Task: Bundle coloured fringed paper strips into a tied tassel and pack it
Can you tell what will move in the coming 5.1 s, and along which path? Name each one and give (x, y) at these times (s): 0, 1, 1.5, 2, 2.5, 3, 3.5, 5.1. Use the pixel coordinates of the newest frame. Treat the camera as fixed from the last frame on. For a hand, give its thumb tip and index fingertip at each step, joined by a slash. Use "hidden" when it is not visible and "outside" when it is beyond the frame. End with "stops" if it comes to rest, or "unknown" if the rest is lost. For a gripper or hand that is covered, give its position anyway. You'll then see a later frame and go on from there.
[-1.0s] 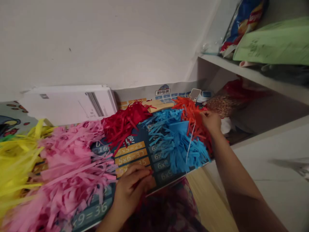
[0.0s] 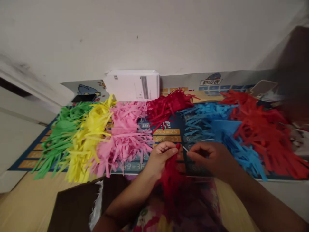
dark red paper tassel: (171, 177) (175, 168) hidden hidden hidden hidden hidden hidden
white string: (186, 150) hidden hidden hidden hidden hidden hidden (243, 145)
pink fringed paper sheet: (124, 130) (124, 130) (124, 130) (124, 130) (124, 127) (112, 123) (122, 116) (180, 147)
left hand: (180, 149)/(174, 147) (184, 163)/(180, 160) unknown
right hand: (190, 153)/(192, 160) (195, 147)/(193, 150) unknown

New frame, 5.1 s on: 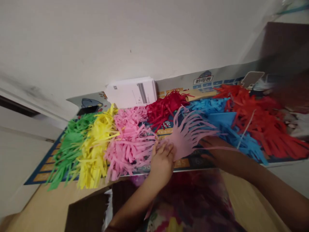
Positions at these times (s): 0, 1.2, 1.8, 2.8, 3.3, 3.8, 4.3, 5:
pink fringed paper sheet: (180, 142) (173, 144) (175, 145) (178, 143) (177, 141) stops
left hand: (170, 158)/(177, 149) (168, 146)/(167, 148) (168, 147)/(166, 149) (171, 151)/(171, 149) (164, 145)/(163, 150) (165, 144)/(161, 150) (173, 149)/(169, 148) (164, 145)/(163, 146)
right hand: (202, 154)/(199, 148) (184, 144)/(187, 150) (183, 143)/(188, 150) (183, 150)/(183, 147) (185, 143)/(187, 146) (185, 143)/(189, 147) (181, 145)/(182, 148) (185, 143)/(186, 145)

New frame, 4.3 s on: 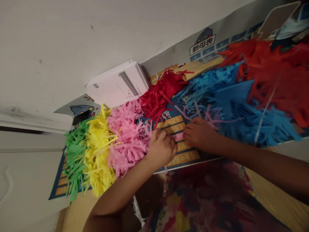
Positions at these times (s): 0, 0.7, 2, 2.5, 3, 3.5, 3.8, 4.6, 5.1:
pink fringed paper sheet: (179, 137) (178, 136) (179, 136) (179, 136) (178, 136) (179, 132) (180, 154) (188, 164) (185, 149)
left hand: (177, 143)/(173, 142) (167, 140)/(166, 141) (176, 141)/(174, 140) (172, 140)/(173, 139) (168, 140)/(168, 142) (179, 139)/(177, 141) (172, 148)/(179, 143) (182, 150)/(186, 149) (183, 149)/(183, 147)
right hand: (186, 136)/(188, 139) (190, 132)/(192, 134) (183, 134)/(186, 137) (186, 133)/(186, 136) (187, 132)/(191, 133) (180, 135)/(183, 139) (181, 146)/(179, 147) (188, 147)/(190, 144) (187, 143)/(188, 144)

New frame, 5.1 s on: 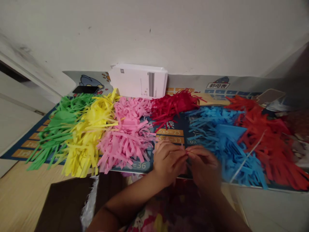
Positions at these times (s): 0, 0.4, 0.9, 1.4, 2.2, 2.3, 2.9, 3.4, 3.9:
pink fringed paper sheet: (186, 157) (180, 163) (171, 163) (173, 167) (180, 166) (176, 171) (190, 156) (191, 158) (184, 163)
left hand: (186, 156)/(187, 154) (181, 151)/(183, 153) (176, 149)/(173, 146) (186, 146)/(183, 149) (186, 152)/(190, 154) (187, 155)/(190, 156) (188, 158)/(190, 156) (190, 159)/(192, 158) (194, 161)/(193, 163)
right hand: (189, 153)/(190, 154) (189, 148)/(187, 149) (195, 130)/(194, 133) (192, 148)/(192, 145) (193, 154)/(198, 154) (193, 154)/(198, 154) (193, 157)/(199, 157) (193, 159)/(197, 159) (196, 164)/(195, 161)

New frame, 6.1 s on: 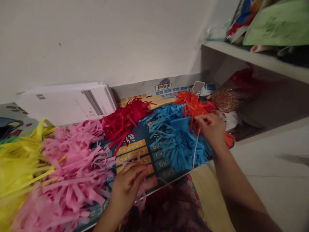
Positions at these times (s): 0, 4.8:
yellow fringed paper sheet: (17, 168) outside
left hand: (146, 170)/(150, 170) outside
right hand: (194, 119)/(194, 121) (46, 174)/(30, 165)

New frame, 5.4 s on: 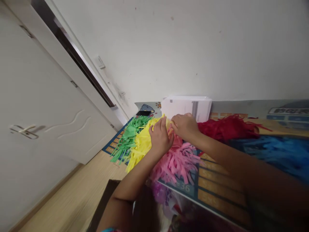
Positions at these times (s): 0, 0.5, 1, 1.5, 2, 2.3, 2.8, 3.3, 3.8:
yellow fringed paper sheet: (152, 129) (199, 131) (247, 175) (238, 185) (236, 180) (236, 181) (238, 180) (243, 178) (238, 178)
left hand: (170, 133)/(165, 120) (188, 130)/(194, 123) (224, 180)/(235, 170) (234, 196)/(237, 188) (221, 170)/(220, 170) (220, 170)/(218, 169) (223, 169)/(221, 167) (233, 185)/(233, 179) (227, 177)/(229, 178)
right hand: (172, 123)/(173, 124) (187, 150)/(181, 140) unknown

